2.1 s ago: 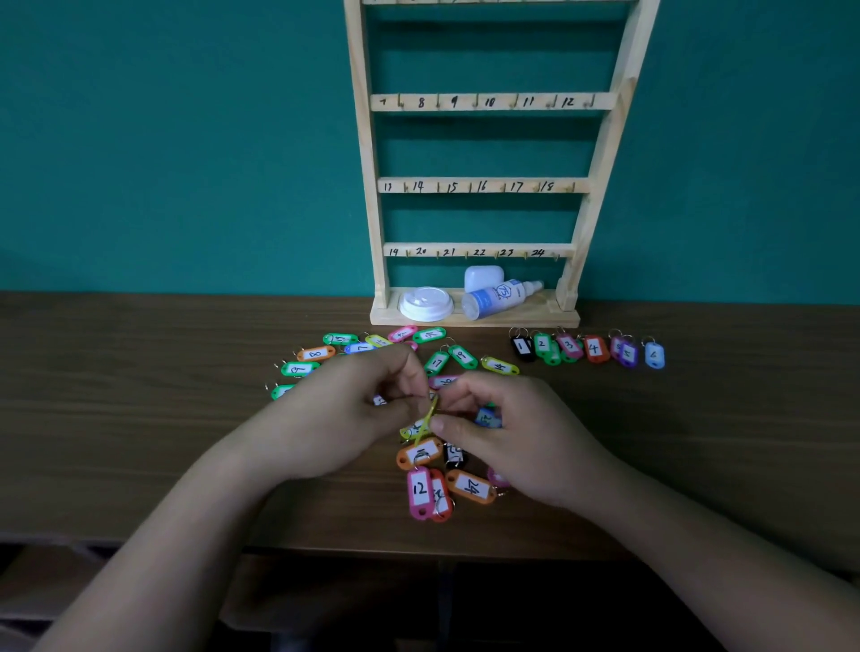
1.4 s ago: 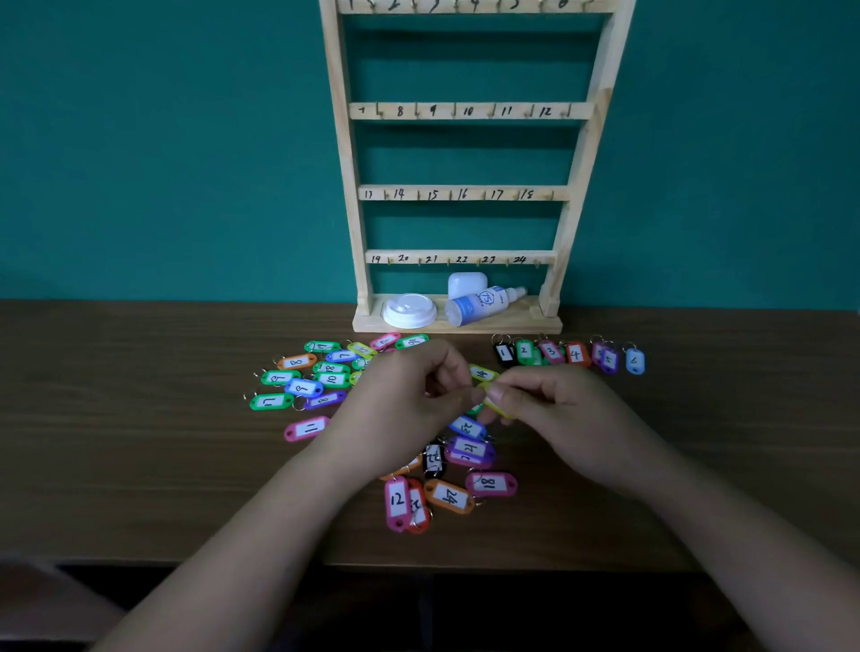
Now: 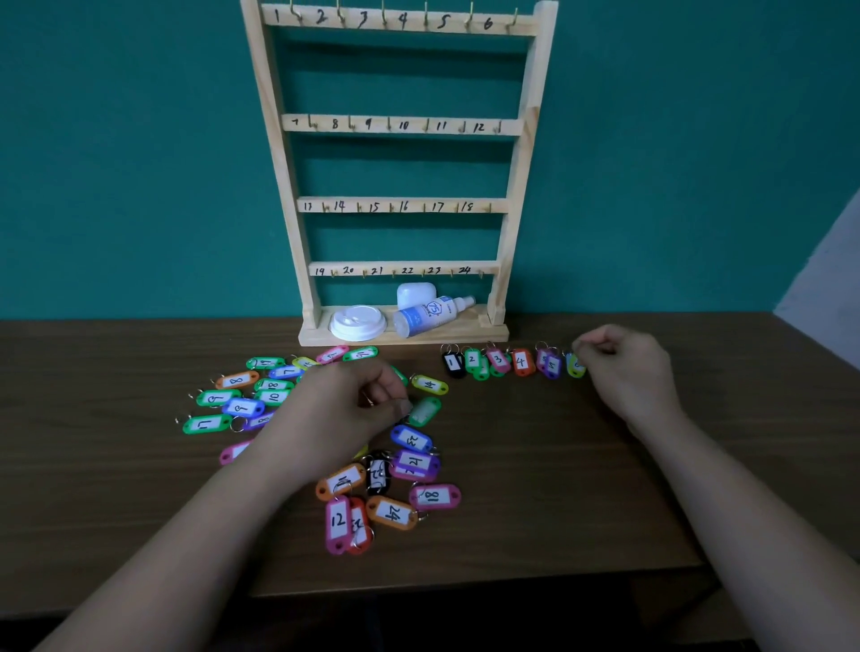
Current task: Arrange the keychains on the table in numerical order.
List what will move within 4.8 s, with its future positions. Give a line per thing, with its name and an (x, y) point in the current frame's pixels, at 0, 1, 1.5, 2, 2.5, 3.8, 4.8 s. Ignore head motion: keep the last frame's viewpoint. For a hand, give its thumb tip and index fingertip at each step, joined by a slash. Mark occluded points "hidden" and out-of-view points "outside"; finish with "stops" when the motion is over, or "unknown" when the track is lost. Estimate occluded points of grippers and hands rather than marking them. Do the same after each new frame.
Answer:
blue key tag 7: (285, 372) (285, 372) (285, 372) (284, 372) (347, 357) (459, 393) (458, 402)
pink key tag 7: (332, 354) (332, 354) (332, 354) (332, 354) hidden (331, 347) (416, 373)
left hand: (406, 404)/(402, 404) (278, 364)/(275, 356) (287, 365)/(281, 358) (279, 364)/(271, 361) (349, 340)/(344, 335) (326, 347)/(321, 347) (404, 352)/(400, 326)
right hand: (582, 342)/(574, 344) (353, 350)/(348, 354) (371, 350)/(362, 354) (369, 351)/(360, 352) (364, 351)/(363, 352) (466, 388)/(468, 383) (430, 373)/(426, 366)

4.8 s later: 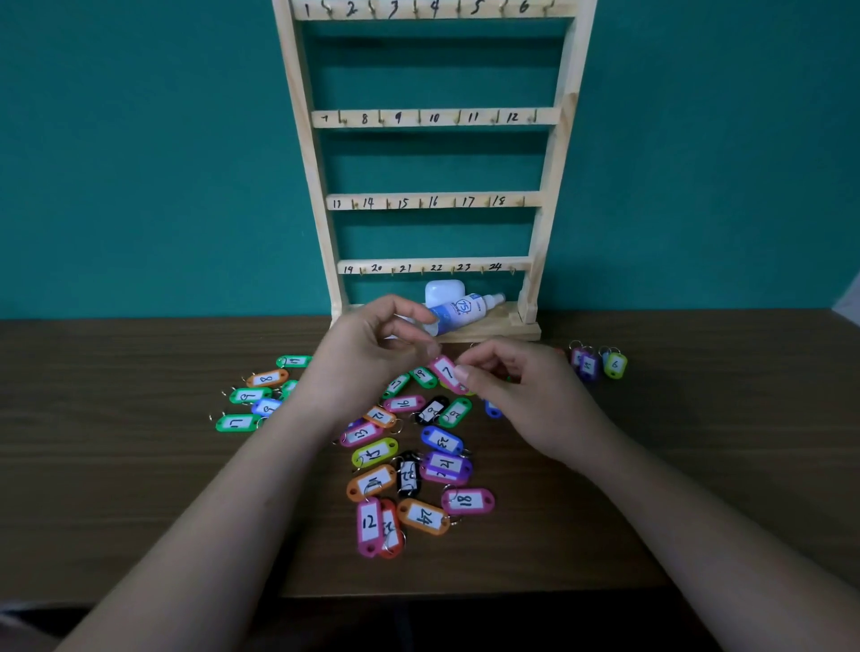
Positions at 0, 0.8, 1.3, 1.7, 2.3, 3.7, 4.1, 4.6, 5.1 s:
pink key tag 7: (447, 374) (497, 390) (495, 398) hidden hidden hidden hidden hidden hidden
purple key tag 8: (291, 421) (291, 421) (291, 421) (291, 421) (286, 423) (353, 366) (360, 369) (359, 385) (360, 382)
blue key tag 9: (266, 407) (266, 407) (266, 407) (266, 407) (266, 407) (260, 405) (251, 427) stops
green key tag 17: (236, 422) (236, 422) (236, 422) (236, 422) (236, 422) (236, 422) (236, 422) (218, 434) (217, 434)
left hand: (435, 352)/(431, 326) (375, 363)/(382, 366) (356, 371)/(357, 375) (300, 373)/(305, 373) (264, 431)/(261, 413) (268, 408)/(287, 369) (232, 395)/(260, 364) (217, 416)/(209, 407) (244, 391)/(240, 375)
right hand: (462, 374)/(457, 367) (502, 386)/(507, 374) (494, 390)/(499, 382) (462, 382)/(462, 377) (391, 396)/(386, 393) (357, 371)/(360, 385) (366, 372)/(365, 375) stops

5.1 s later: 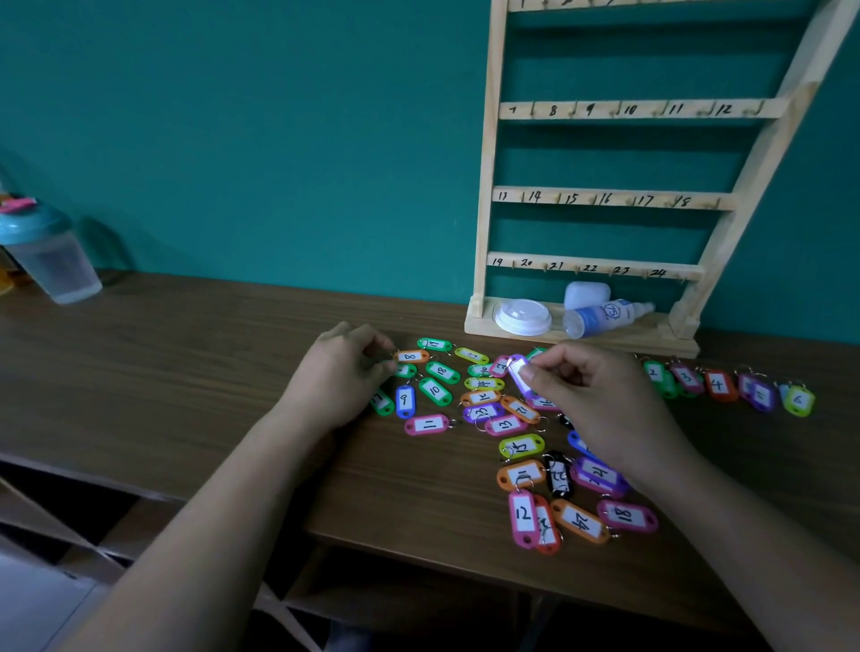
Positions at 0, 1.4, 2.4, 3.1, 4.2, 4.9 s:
purple key tag 8: (521, 374) (578, 364) (595, 388) (649, 387) (690, 420) hidden
purple key tag 21: (599, 473) (599, 473) (599, 473) (599, 473) (614, 482) (596, 485)
left hand: (393, 365)/(391, 350) (461, 360)/(479, 349) (542, 483)/(544, 458) (532, 440)/(531, 431) (611, 477)/(587, 442) (590, 495)/(570, 433)
right hand: (526, 371)/(524, 374) (584, 359)/(577, 358) (596, 382)/(594, 384) (650, 382)/(648, 377) (691, 412)/(685, 394) (600, 481)/(604, 439)

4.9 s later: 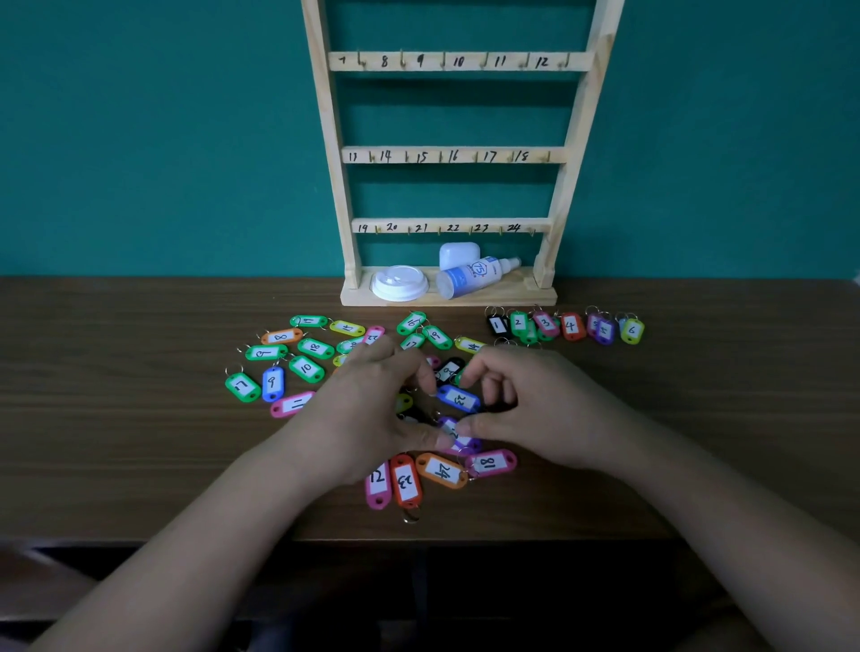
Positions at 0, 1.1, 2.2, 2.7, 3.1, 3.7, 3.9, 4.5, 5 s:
blue key tag 9: (273, 383) (273, 383) (273, 383) (271, 382) (265, 383) (341, 370) (374, 369) (431, 338) (477, 325)
left hand: (450, 445)/(432, 390) (296, 327)/(298, 332) (285, 359)/(265, 359) (284, 357)/(260, 355) (270, 356)/(255, 356) (341, 343)/(331, 331) (375, 352)/(368, 339) (258, 310)/(258, 314) (273, 321)/(257, 335)
right hand: (459, 430)/(463, 390) (486, 354)/(481, 347) (448, 373)/(438, 367) (451, 368)/(441, 362) (446, 370)/(436, 365) (376, 389)/(386, 349) (367, 391)/(379, 360) (424, 344)/(422, 342) (470, 326)/(466, 329)

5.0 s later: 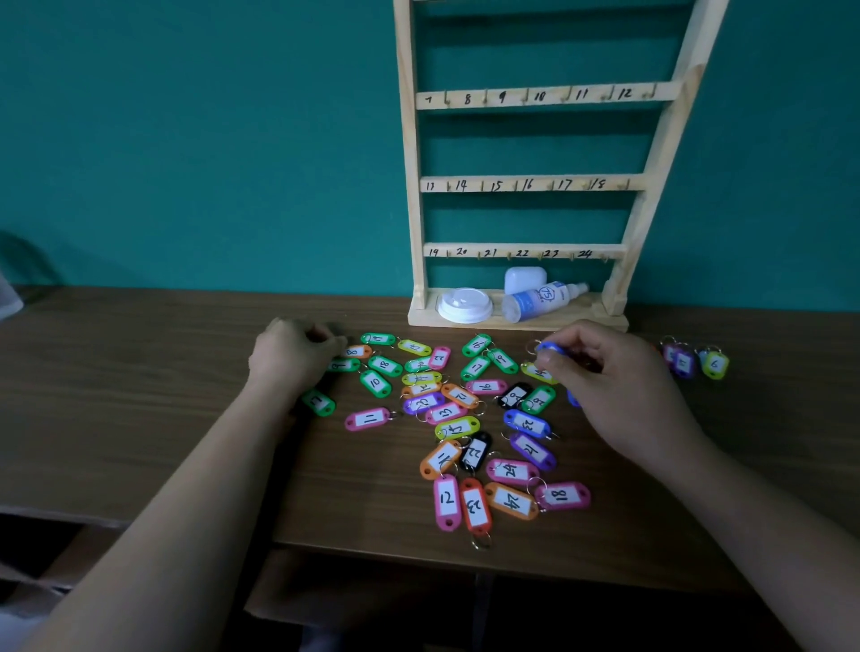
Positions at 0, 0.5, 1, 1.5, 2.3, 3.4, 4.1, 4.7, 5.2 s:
blue key tag 9: (552, 352) (629, 363) (656, 386) (645, 389) (641, 396) stops
orange key tag 8: (356, 351) (416, 332) (586, 381) (614, 396) stops
green key tag 9: (343, 364) (343, 364) (343, 364) (343, 364) (343, 364) (343, 364) (343, 364) (335, 367) (364, 358)
left hand: (347, 337)/(332, 350) (425, 299)/(409, 311) (589, 353)/(581, 355) (607, 368)/(615, 371) (550, 344)/(550, 349) (391, 355)/(393, 352) (308, 342)/(310, 338) (326, 357)/(316, 363) (369, 329)/(356, 333)
right hand: (543, 353)/(539, 355) (626, 354)/(624, 344) (645, 373)/(659, 368) (638, 371)/(660, 388) (632, 353)/(633, 362) (519, 347)/(510, 344) (552, 348)/(543, 342) (538, 359)/(529, 350) (506, 362)/(500, 363)

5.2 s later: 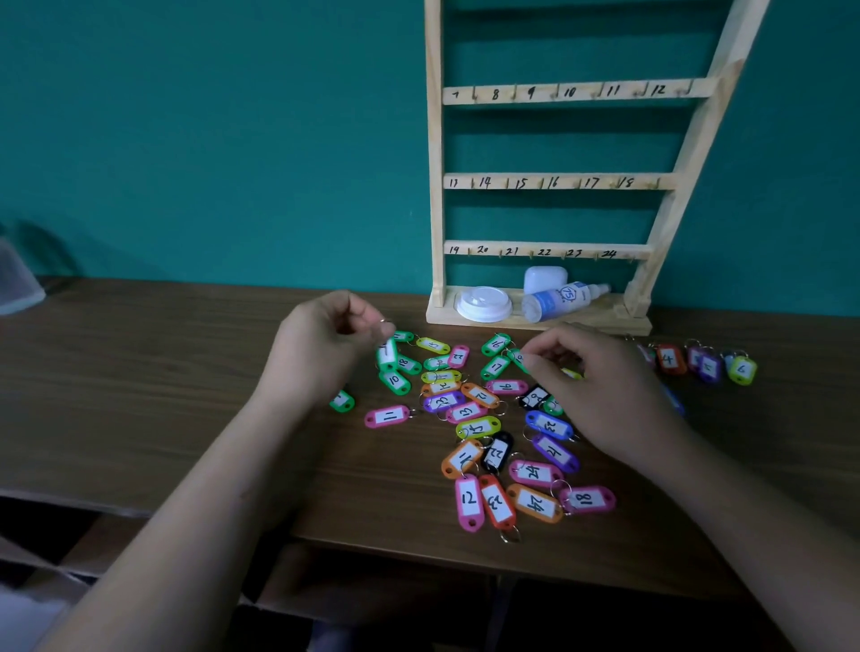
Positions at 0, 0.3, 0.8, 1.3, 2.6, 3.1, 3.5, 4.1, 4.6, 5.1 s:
green key tag 9: (387, 355) (456, 377) (507, 395) (579, 366) (668, 397) hidden hidden hidden hidden hidden
pink key tag 13: (465, 411) (465, 411) (465, 411) (465, 411) (478, 417) (482, 407) (474, 415) stops
left hand: (391, 326)/(377, 330) (463, 356)/(441, 348) (476, 373)/(472, 366) (439, 395)/(442, 392) (464, 411)/(456, 406) (462, 396)/(456, 392) (463, 406)/(464, 388) (477, 488)/(483, 412) (461, 389)/(451, 374) (396, 345)/(413, 341)
right hand: (530, 362)/(524, 363) (478, 387)/(478, 365) (500, 386)/(493, 370) (573, 355)/(562, 338) (654, 378)/(663, 377) (623, 366)/(619, 362) (590, 384)/(582, 378) (564, 476)/(546, 413) (582, 391)/(576, 370) (565, 377)/(557, 365)

